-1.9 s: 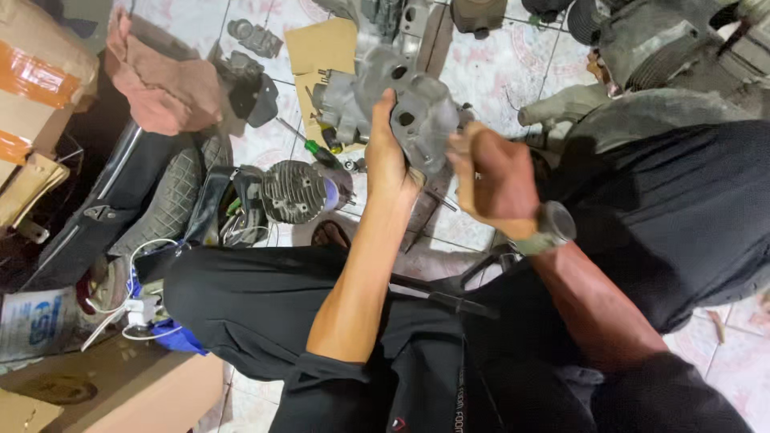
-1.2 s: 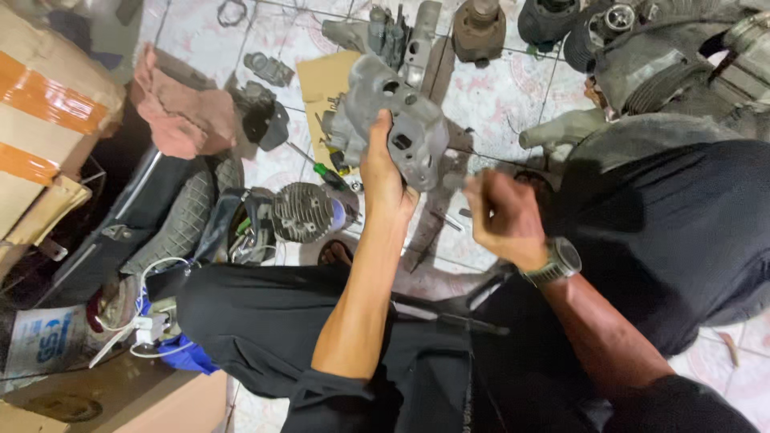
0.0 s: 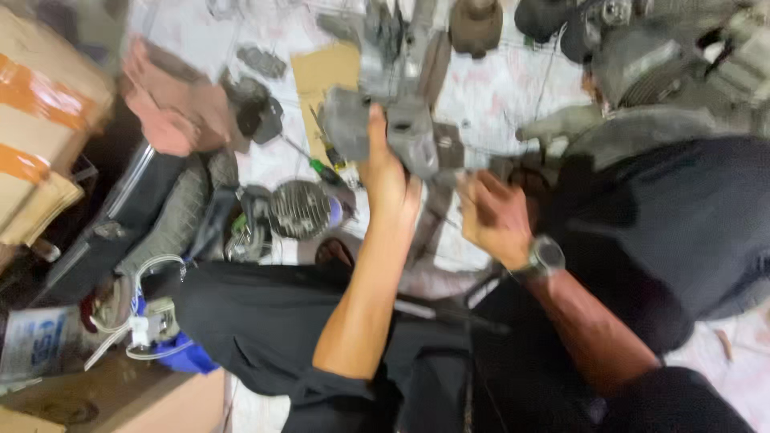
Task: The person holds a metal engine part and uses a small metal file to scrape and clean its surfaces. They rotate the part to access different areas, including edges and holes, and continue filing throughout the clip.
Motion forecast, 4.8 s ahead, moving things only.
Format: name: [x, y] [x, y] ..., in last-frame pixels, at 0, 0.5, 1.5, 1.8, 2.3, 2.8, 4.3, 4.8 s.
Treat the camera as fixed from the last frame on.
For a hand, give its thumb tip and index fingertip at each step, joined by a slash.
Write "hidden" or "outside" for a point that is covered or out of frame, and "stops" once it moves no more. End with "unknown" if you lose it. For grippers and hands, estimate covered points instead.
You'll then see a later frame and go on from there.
grey cast metal engine housing: [383, 129] [372, 118] [381, 122] [378, 129] [379, 107] [371, 94] [379, 113] [387, 118]
small flat metal file: [457, 180] [451, 175] [453, 145] [442, 191] [452, 175] [437, 152] [437, 158] [422, 146]
left hand: [377, 96]/[394, 112] [373, 99]/[386, 109] [367, 131]/[341, 141] [360, 113]/[336, 122] [358, 122]/[377, 112] [352, 128]/[353, 120] [334, 140]/[368, 120] [344, 123]/[376, 114]
right hand: [458, 181]/[456, 184] [459, 190]/[449, 180] [481, 177]/[464, 171] [444, 192]/[451, 202] [460, 183]/[468, 197] [440, 179]/[441, 180] [422, 181]/[430, 184] [428, 167]/[443, 177]

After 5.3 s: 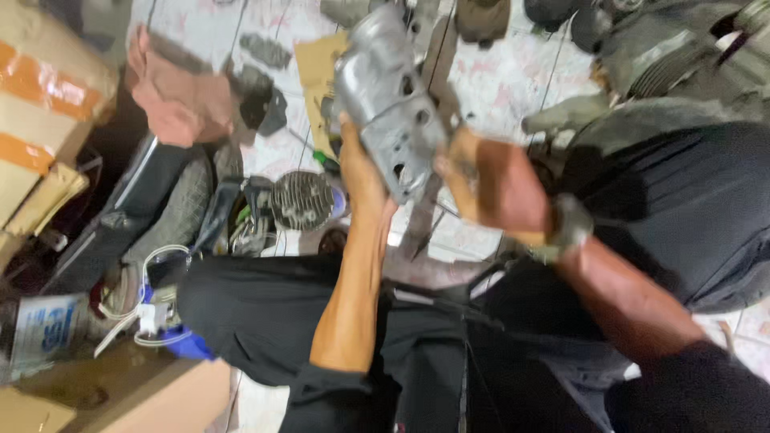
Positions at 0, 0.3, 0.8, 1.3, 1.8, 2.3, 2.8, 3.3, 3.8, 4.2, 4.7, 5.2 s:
grey cast metal engine housing: [387, 102] [395, 111] [394, 114] [390, 98] [389, 97] [396, 124] [405, 116] [415, 131] [413, 130] [408, 125] [417, 125] [422, 129]
small flat metal file: [445, 156] [463, 151] [455, 177] [458, 155] [464, 138] [462, 171] [466, 131] [462, 137] [470, 128] [452, 132] [468, 129] [450, 149]
left hand: [355, 116]/[384, 110] [357, 113]/[388, 108] [358, 110]/[377, 104] [360, 120]/[384, 119] [349, 116]/[368, 120] [362, 116]/[380, 119] [367, 117]/[387, 121] [370, 136]/[410, 146] [375, 137]/[408, 143] [368, 137]/[398, 136] [376, 140]/[408, 144] [375, 143]/[407, 146]
right hand: [441, 166]/[449, 168] [451, 174]/[461, 185] [453, 181]/[467, 190] [459, 172]/[467, 178] [462, 159]/[468, 171] [453, 165]/[461, 164] [454, 163]/[465, 170] [466, 146]/[478, 158] [466, 151]/[476, 161] [455, 153]/[469, 159] [470, 153]/[475, 159] [470, 157]/[475, 167]

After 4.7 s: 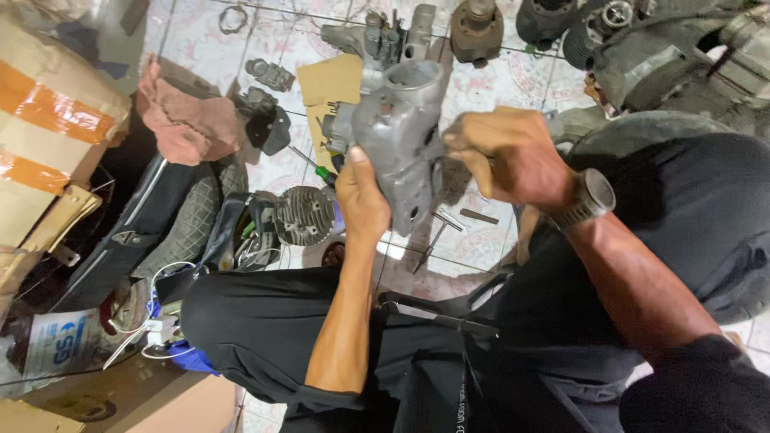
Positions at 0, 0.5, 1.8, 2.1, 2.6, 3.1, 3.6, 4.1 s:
grey cast metal engine housing: [401, 142] [406, 145] [389, 147] [389, 139] [357, 130] [377, 140] [376, 140] [390, 139]
small flat metal file: [448, 144] [431, 164] [442, 174] [445, 162] [468, 168] [450, 173] [437, 192] [453, 154]
left hand: [361, 158]/[393, 160] [360, 160]/[393, 161] [342, 150]/[377, 152] [345, 147]/[382, 151] [327, 138]/[357, 139] [348, 144]/[377, 139] [325, 140]/[373, 125] [345, 145]/[389, 134]
right hand: [449, 168]/[456, 173] [450, 172]/[457, 181] [456, 180]/[464, 188] [446, 175]/[454, 181] [476, 182]/[481, 188] [445, 185]/[448, 186] [438, 192]/[442, 195] [438, 201]/[445, 199]

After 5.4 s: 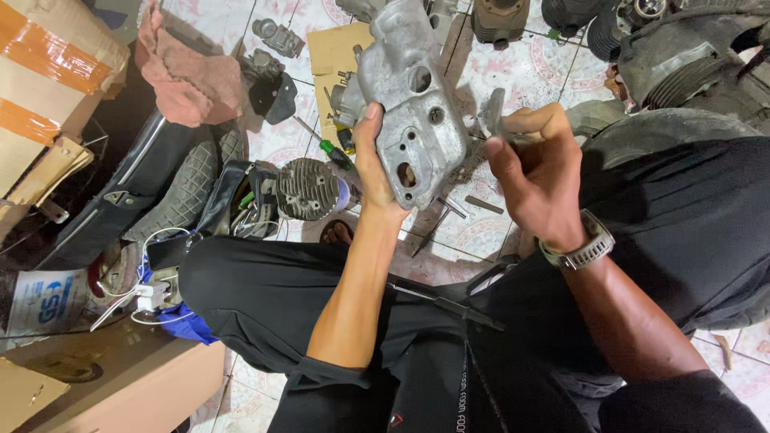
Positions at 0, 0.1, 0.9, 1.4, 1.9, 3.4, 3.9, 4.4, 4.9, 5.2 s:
grey cast metal engine housing: [409, 106] [414, 104] [436, 105] [396, 106] [402, 80] [394, 115] [398, 108] [409, 125] [406, 115] [414, 121]
small flat metal file: [497, 123] [503, 117] [499, 158] [466, 182] [485, 135] [534, 132] [486, 168] [489, 193] [485, 173] [494, 150]
left hand: [372, 104]/[408, 94] [374, 106]/[410, 95] [430, 123]/[425, 109] [414, 117]/[367, 107] [417, 122]/[359, 113] [409, 150]/[360, 111] [421, 164]/[355, 116] [429, 158]/[361, 112] [435, 165]/[365, 118] [442, 168]/[372, 120]
right hand: [497, 147]/[508, 133] [504, 142]/[510, 130] [473, 169]/[491, 153] [466, 188]/[471, 202] [471, 168]/[484, 182] [530, 153]/[537, 144] [481, 189]/[496, 204] [483, 186]/[492, 199] [476, 190]/[484, 194] [487, 169]/[497, 175]

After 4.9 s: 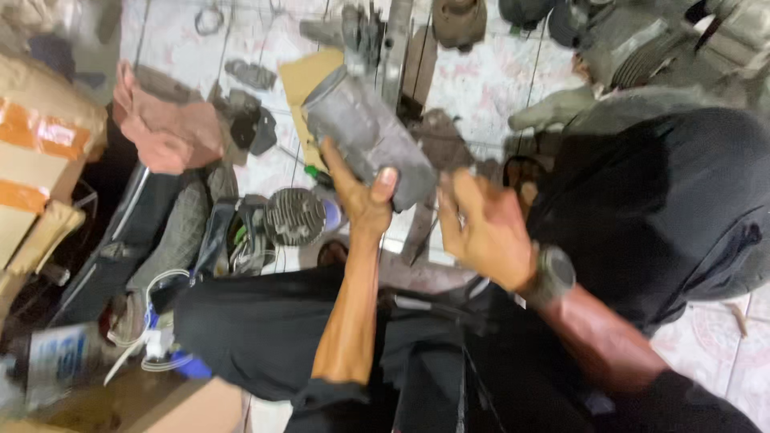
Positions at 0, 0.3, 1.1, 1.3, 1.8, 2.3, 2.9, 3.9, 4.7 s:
grey cast metal engine housing: [367, 135] [376, 139] [349, 131] [332, 131] [359, 138] [405, 150] [416, 151] stops
small flat metal file: [445, 183] [447, 161] [445, 185] [464, 144] [440, 181] [441, 148] [453, 137] [489, 95] [470, 98]
left hand: [400, 180]/[330, 142] [408, 181]/[337, 143] [376, 170]/[310, 131] [361, 168]/[299, 122] [350, 173]/[319, 138] [437, 186]/[377, 130] [436, 181]/[385, 138] [429, 183]/[371, 139] [430, 184]/[379, 142]
right hand: [439, 201]/[448, 203] [443, 180]/[454, 184] [446, 197]/[457, 206] [468, 169]/[479, 155] [437, 187]/[441, 164] [446, 158]/[459, 177] [454, 151]/[464, 159] [489, 112]/[482, 116] [473, 109]/[473, 114]

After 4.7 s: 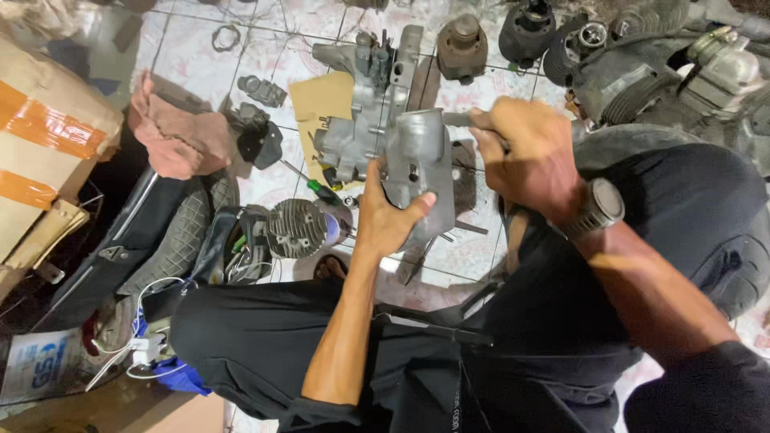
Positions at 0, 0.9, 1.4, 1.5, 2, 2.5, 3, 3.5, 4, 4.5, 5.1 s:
grey cast metal engine housing: [420, 172] [416, 191] [424, 195] [420, 196] [429, 193] [425, 189] [415, 168] [412, 159] [420, 155] stops
small flat metal file: [474, 121] [459, 157] [466, 144] [461, 153] [459, 133] [493, 125] [477, 136] [467, 133] [452, 129] [487, 130] [483, 146]
left hand: [434, 198]/[386, 158] [406, 219]/[393, 179] [410, 222]/[400, 179] [408, 221]/[399, 180] [425, 222]/[410, 172] [411, 220]/[393, 172] [444, 215]/[380, 154] [432, 203]/[365, 151] [443, 208]/[382, 148] [449, 200]/[385, 149] [433, 190]/[397, 178]
right hand: [477, 131]/[476, 136] [469, 144]/[489, 157] [469, 153]/[482, 159] [465, 165]/[478, 173] [470, 145]/[477, 147] [489, 134]/[498, 131] [476, 140]/[485, 142] [471, 141]/[477, 149] [453, 148]/[469, 153] [470, 148]/[494, 128] [477, 170]/[493, 153]

